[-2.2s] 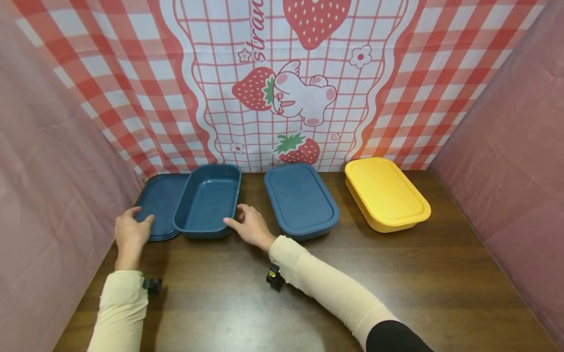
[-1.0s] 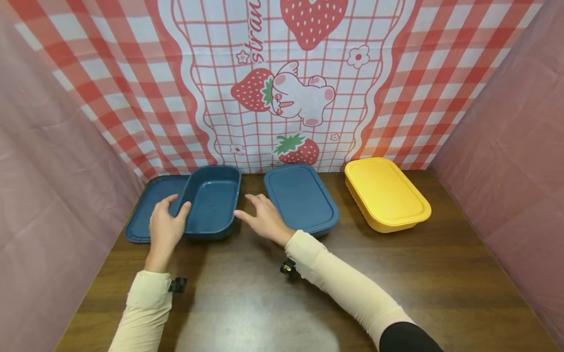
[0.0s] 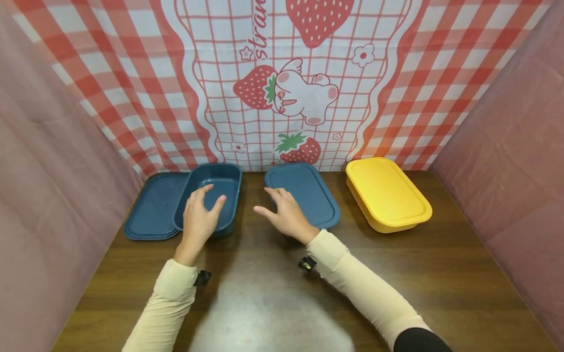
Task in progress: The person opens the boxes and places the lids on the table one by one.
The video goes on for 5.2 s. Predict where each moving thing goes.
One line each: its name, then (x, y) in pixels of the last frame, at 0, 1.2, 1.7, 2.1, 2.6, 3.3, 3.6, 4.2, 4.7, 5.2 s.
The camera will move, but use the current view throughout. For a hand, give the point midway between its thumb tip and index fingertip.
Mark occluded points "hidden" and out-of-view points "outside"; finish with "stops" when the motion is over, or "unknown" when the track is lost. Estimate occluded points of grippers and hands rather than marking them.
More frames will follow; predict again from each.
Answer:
left hand: (225, 191) (252, 192) (261, 194) (267, 196) (273, 197) (277, 200) (279, 202) (283, 206) (285, 209) (287, 211)
right hand: (265, 198) (286, 194) (292, 193) (297, 193) (303, 192) (312, 193) (317, 193) (325, 193) (330, 196) (333, 199)

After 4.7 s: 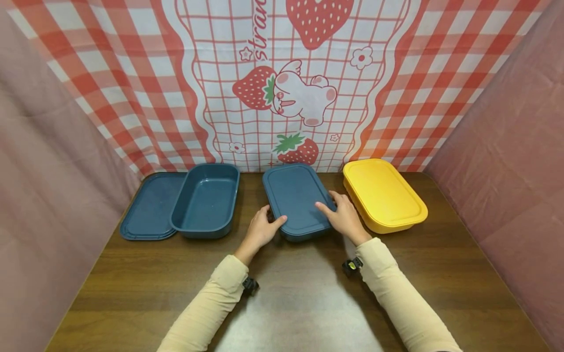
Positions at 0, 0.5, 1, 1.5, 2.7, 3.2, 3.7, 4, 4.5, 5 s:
blue plastic box: (299, 210) (299, 210) (299, 210) (299, 210) (300, 211) (300, 210) (304, 208) (307, 208) (312, 209) (318, 211)
blue plastic lid: (298, 198) (298, 199) (298, 198) (298, 198) (299, 199) (300, 198) (304, 196) (307, 196) (312, 198) (318, 200)
left hand: (283, 209) (285, 211) (285, 212) (287, 213) (286, 214) (285, 214) (287, 211) (287, 209) (291, 210) (298, 212)
right hand: (328, 197) (330, 199) (329, 201) (328, 202) (328, 204) (331, 203) (336, 204) (338, 207) (344, 210) (350, 213)

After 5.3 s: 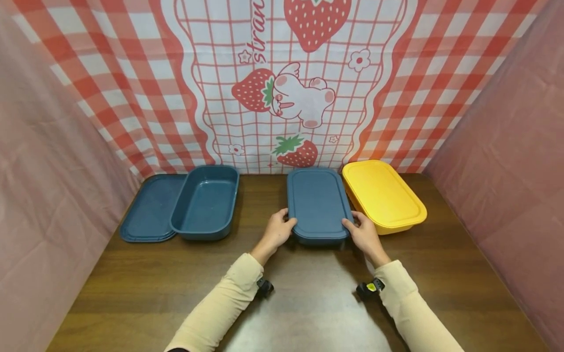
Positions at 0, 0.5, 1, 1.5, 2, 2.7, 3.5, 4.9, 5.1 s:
left hand: (299, 213) (300, 213) (300, 214) (298, 213) (298, 209) (312, 211) (331, 224) (333, 236) (333, 237)

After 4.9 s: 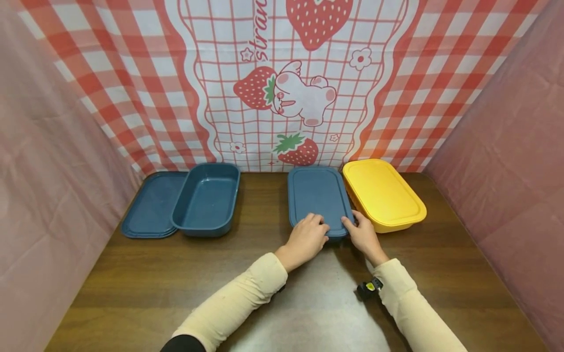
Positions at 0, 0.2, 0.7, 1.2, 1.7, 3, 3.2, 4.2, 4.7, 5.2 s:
left hand: (333, 234) (333, 235) (331, 235) (331, 235) (330, 235) (337, 234) (336, 234) (333, 232) (331, 227) (330, 223)
right hand: (350, 213) (351, 213) (350, 214) (350, 218) (349, 224) (344, 228) stops

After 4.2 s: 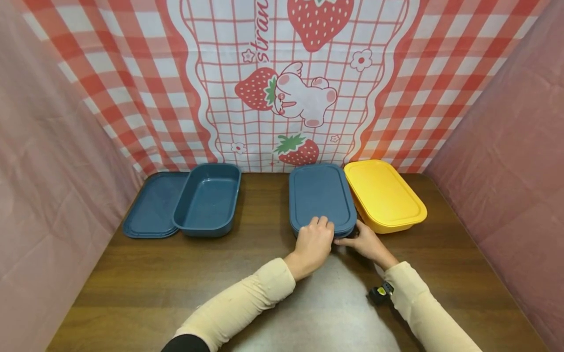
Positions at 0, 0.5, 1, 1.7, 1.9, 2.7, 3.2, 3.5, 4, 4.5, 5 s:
blue plastic lid: (322, 198) (322, 195) (319, 192) (317, 189) (316, 188) (311, 182) (306, 180) (305, 180) (301, 178) (298, 178) (294, 180)
left hand: (333, 233) (332, 228) (331, 223) (326, 222) (325, 221) (318, 216) (314, 215) (312, 214) (307, 213) (302, 212) (300, 212)

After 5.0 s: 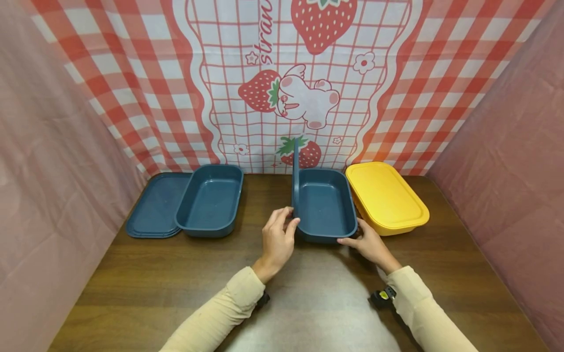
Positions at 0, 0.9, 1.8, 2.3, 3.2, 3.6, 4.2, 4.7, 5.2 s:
blue plastic lid: (296, 181) (293, 189) (290, 192) (287, 195) (281, 197) (281, 198) (275, 199) (272, 201) (269, 203)
left hand: (302, 213) (301, 217) (297, 222) (296, 224) (285, 223) (282, 224) (274, 226) (270, 228) (265, 230)

